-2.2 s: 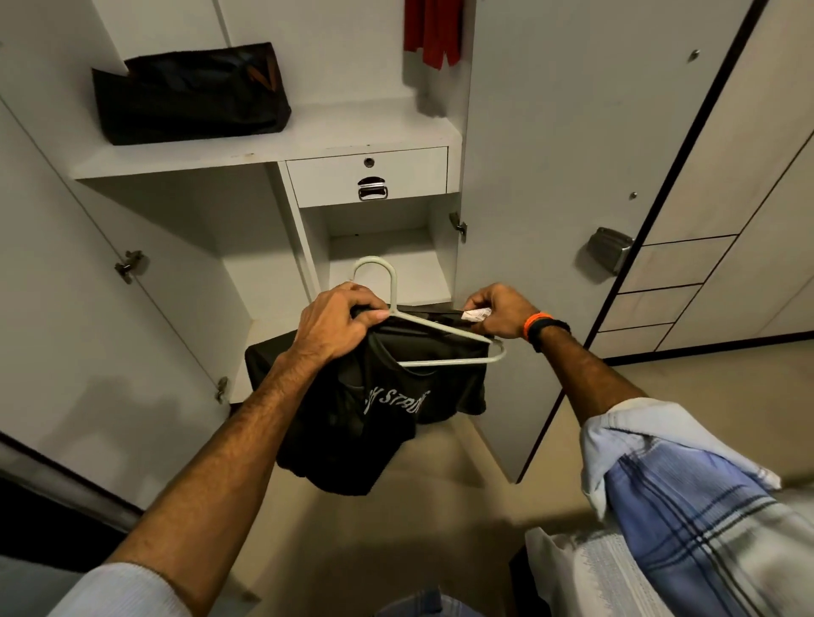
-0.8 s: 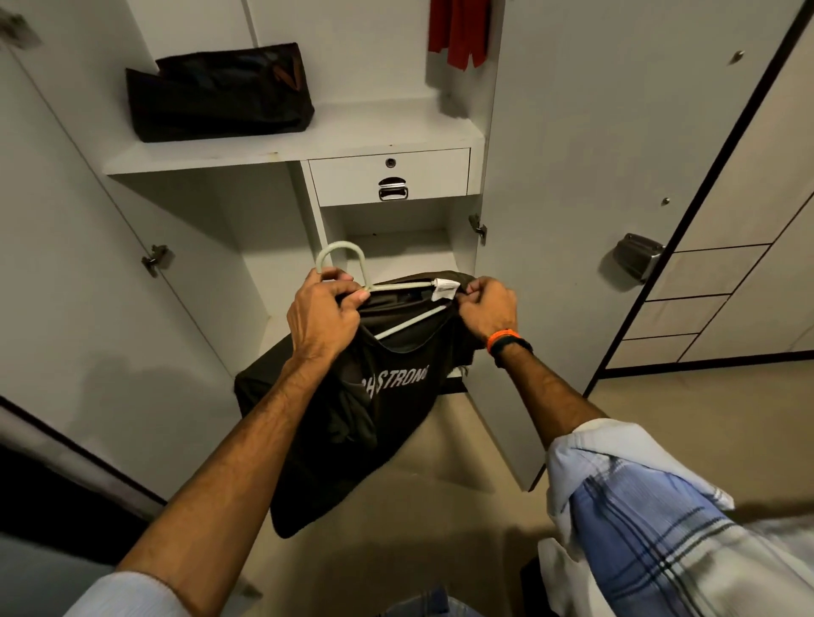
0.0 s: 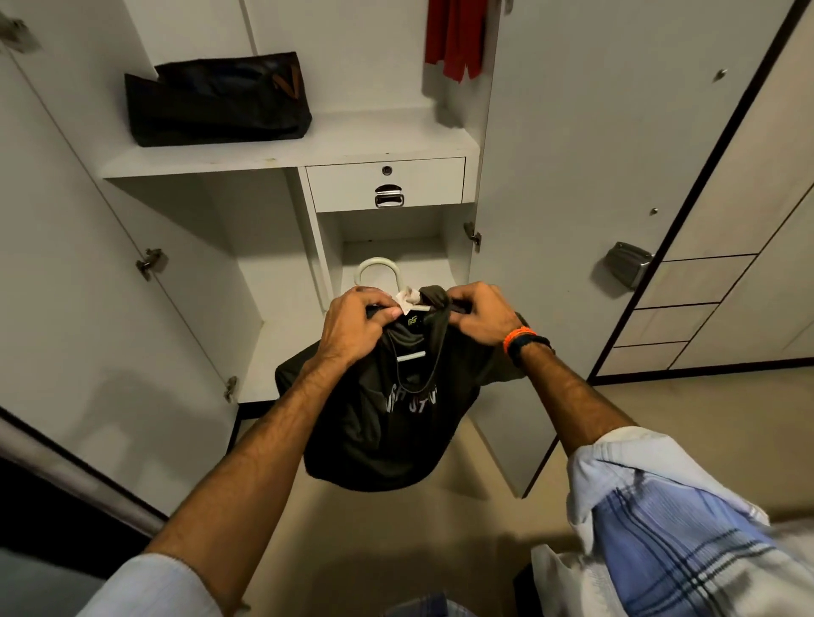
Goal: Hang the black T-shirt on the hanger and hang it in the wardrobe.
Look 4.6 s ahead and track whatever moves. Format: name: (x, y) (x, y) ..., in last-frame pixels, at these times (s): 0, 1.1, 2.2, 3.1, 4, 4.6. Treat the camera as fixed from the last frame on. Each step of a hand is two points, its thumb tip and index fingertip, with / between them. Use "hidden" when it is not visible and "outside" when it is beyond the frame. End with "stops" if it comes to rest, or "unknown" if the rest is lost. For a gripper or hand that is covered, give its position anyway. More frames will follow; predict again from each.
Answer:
black T-shirt with white lettering: (388, 407) (430, 404) (390, 400) (414, 402) (418, 412) (434, 405)
white plastic hanger: (399, 309) (421, 304) (405, 298) (393, 306) (422, 296) (439, 313)
left hand: (398, 312)/(397, 300) (394, 308)/(390, 307) (372, 300)/(367, 290) (362, 304)/(359, 302) (388, 300)/(380, 278) (354, 283)/(352, 293)
right hand: (437, 313)/(441, 316) (466, 310)/(469, 305) (472, 325)/(474, 312) (522, 311)/(511, 293) (427, 294)/(428, 285) (451, 310)/(449, 304)

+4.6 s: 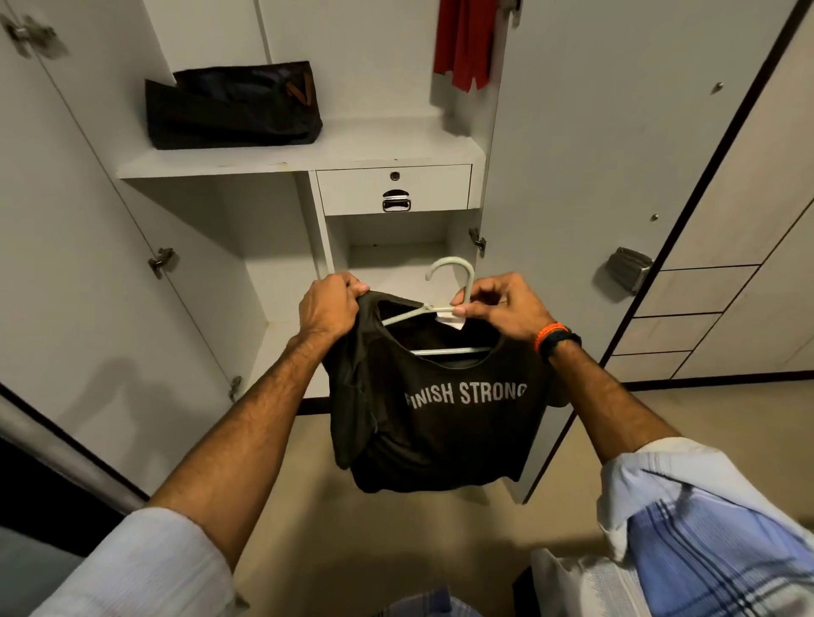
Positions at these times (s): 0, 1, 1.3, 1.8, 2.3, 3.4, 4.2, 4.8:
black T-shirt with white lettering: (439, 401) (440, 410) (428, 408) (430, 404) (421, 401) (412, 393) (421, 388) (365, 299)
white plastic hanger: (445, 312) (463, 300) (464, 300) (449, 302) (437, 293) (427, 289) (427, 275) (382, 133)
left hand: (363, 281)/(362, 291) (335, 287)/(336, 285) (348, 278)/(348, 282) (392, 290)/(387, 295) (428, 290)/(425, 290) (405, 281)/(405, 283) (394, 279)/(395, 283) (366, 199)/(368, 177)
right hand: (457, 309)/(455, 303) (476, 301)/(474, 296) (477, 301)/(474, 296) (455, 299)/(457, 296) (441, 293)/(443, 286) (446, 291)/(447, 290) (452, 284)/(452, 282) (406, 142)/(408, 141)

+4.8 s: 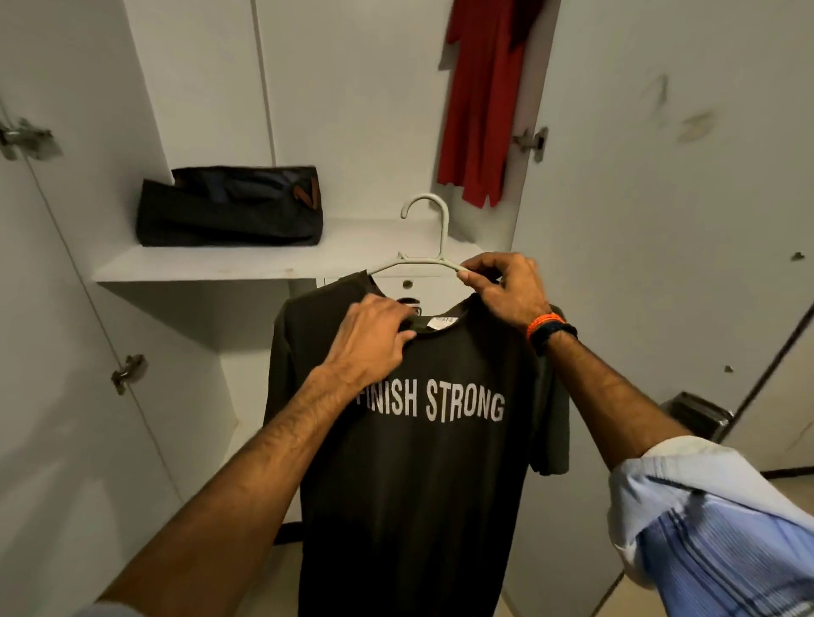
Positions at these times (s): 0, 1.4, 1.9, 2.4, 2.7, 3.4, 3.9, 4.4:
black T-shirt with white lettering: (413, 452) (442, 55) outside outside outside outside outside outside
white plastic hanger: (432, 261) outside outside outside outside outside outside outside
left hand: (414, 330)/(414, 304) outside outside outside outside outside outside outside
right hand: (461, 272)/(460, 269) outside outside outside outside outside outside outside

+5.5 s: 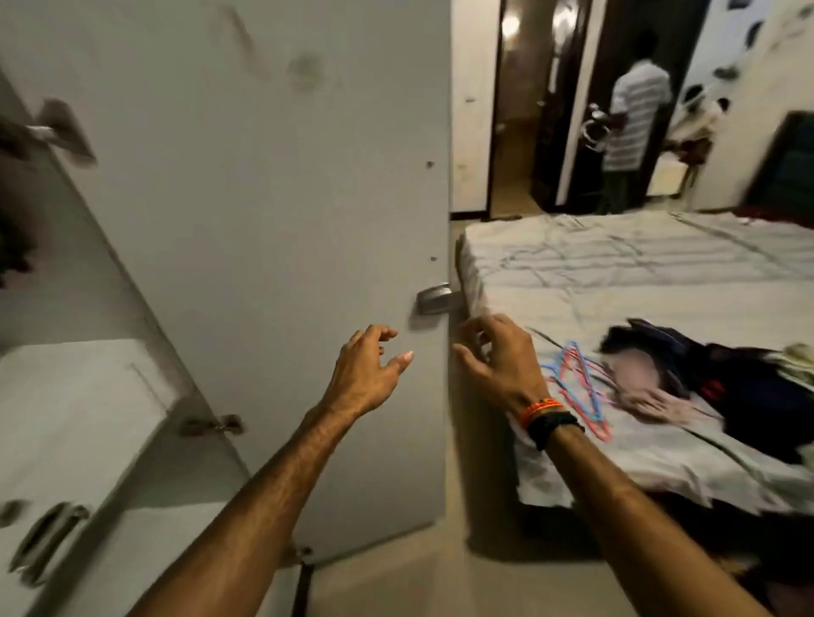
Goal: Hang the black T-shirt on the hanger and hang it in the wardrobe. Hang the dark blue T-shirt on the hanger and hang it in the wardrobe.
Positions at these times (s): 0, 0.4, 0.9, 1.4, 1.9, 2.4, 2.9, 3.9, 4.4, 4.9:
dark blue T-shirt: (757, 401) (757, 401) (757, 401) (757, 401) (789, 402) (785, 400) (777, 397) (746, 390) (737, 381) (699, 347)
left hand: (412, 351)/(394, 331) (653, 424)/(632, 405) (720, 403)/(705, 398) (727, 382)/(724, 381) (789, 393)/(777, 395) (787, 380)/(776, 388) (780, 351)/(787, 353) (769, 339)/(755, 340) (751, 332)/(753, 319) (686, 314)/(669, 325)
right hand: (456, 347)/(463, 335) (686, 431)/(691, 421) (771, 429)/(777, 426) (792, 403)/(794, 402) outside (812, 389)/(809, 394) (801, 388)/(793, 388) (792, 349)/(790, 355) (747, 334)/(743, 327) (708, 278)/(705, 280)

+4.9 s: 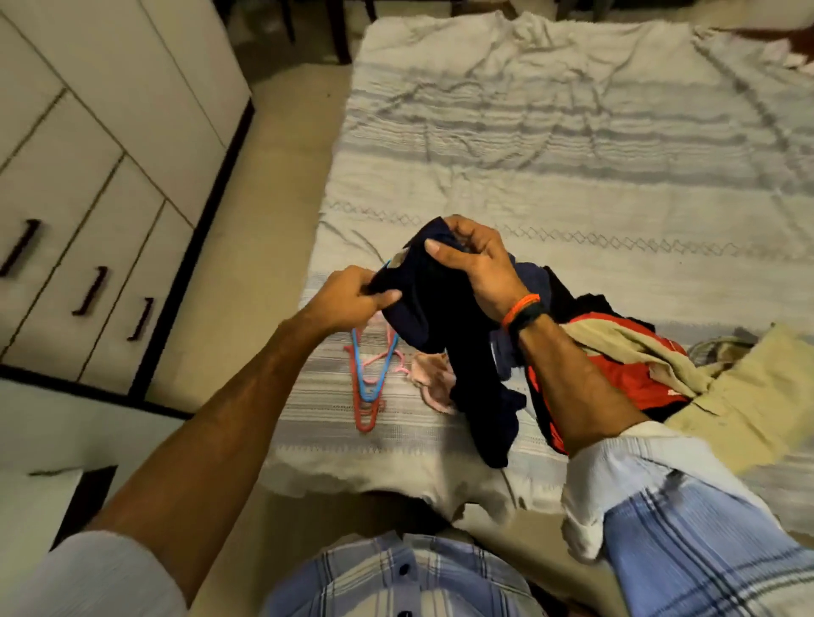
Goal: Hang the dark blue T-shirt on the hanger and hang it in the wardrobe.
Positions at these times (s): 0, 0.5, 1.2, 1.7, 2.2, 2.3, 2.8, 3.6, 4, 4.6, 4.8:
dark blue T-shirt: (455, 324) (172, 362) outside outside outside outside (33, 584) (275, 417) (273, 397) (283, 406) (282, 402)
blue plastic hanger: (373, 366) (373, 366) (373, 366) (373, 366) (373, 366) (373, 366) (373, 366) (373, 366) (373, 366) (353, 312) (350, 308)
left hand: (401, 296)/(385, 304) outside outside outside outside outside outside (266, 340)/(259, 349) (316, 325)/(305, 331) (322, 340)/(313, 326) (337, 343)/(332, 333)
right hand: (421, 247)/(425, 245) (62, 318)/(58, 299) outside outside outside outside outside (310, 338)/(318, 335) (345, 331)/(353, 329) (337, 341)/(351, 339) (336, 337)/(344, 336)

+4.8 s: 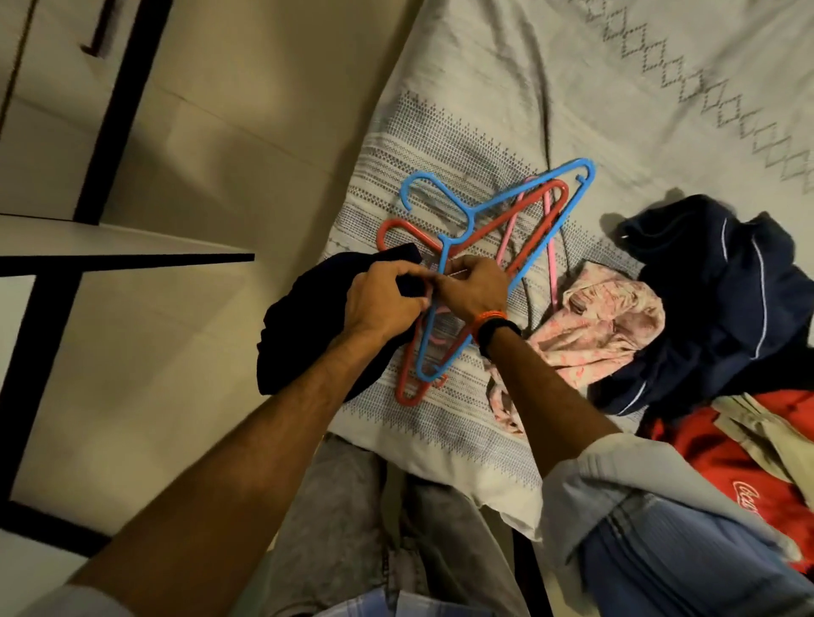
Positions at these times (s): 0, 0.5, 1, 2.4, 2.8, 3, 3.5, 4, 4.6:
dark blue T-shirt: (315, 318) (317, 322) (311, 366) outside outside outside outside outside outside
blue plastic hanger: (477, 242) (497, 240) (460, 316) outside hidden outside outside hidden hidden
left hand: (431, 297)/(427, 268) (422, 283)/(419, 268) (386, 331)/(379, 293) unknown
right hand: (429, 269)/(443, 278) (426, 252)/(502, 230) (430, 307)/(442, 311) unknown

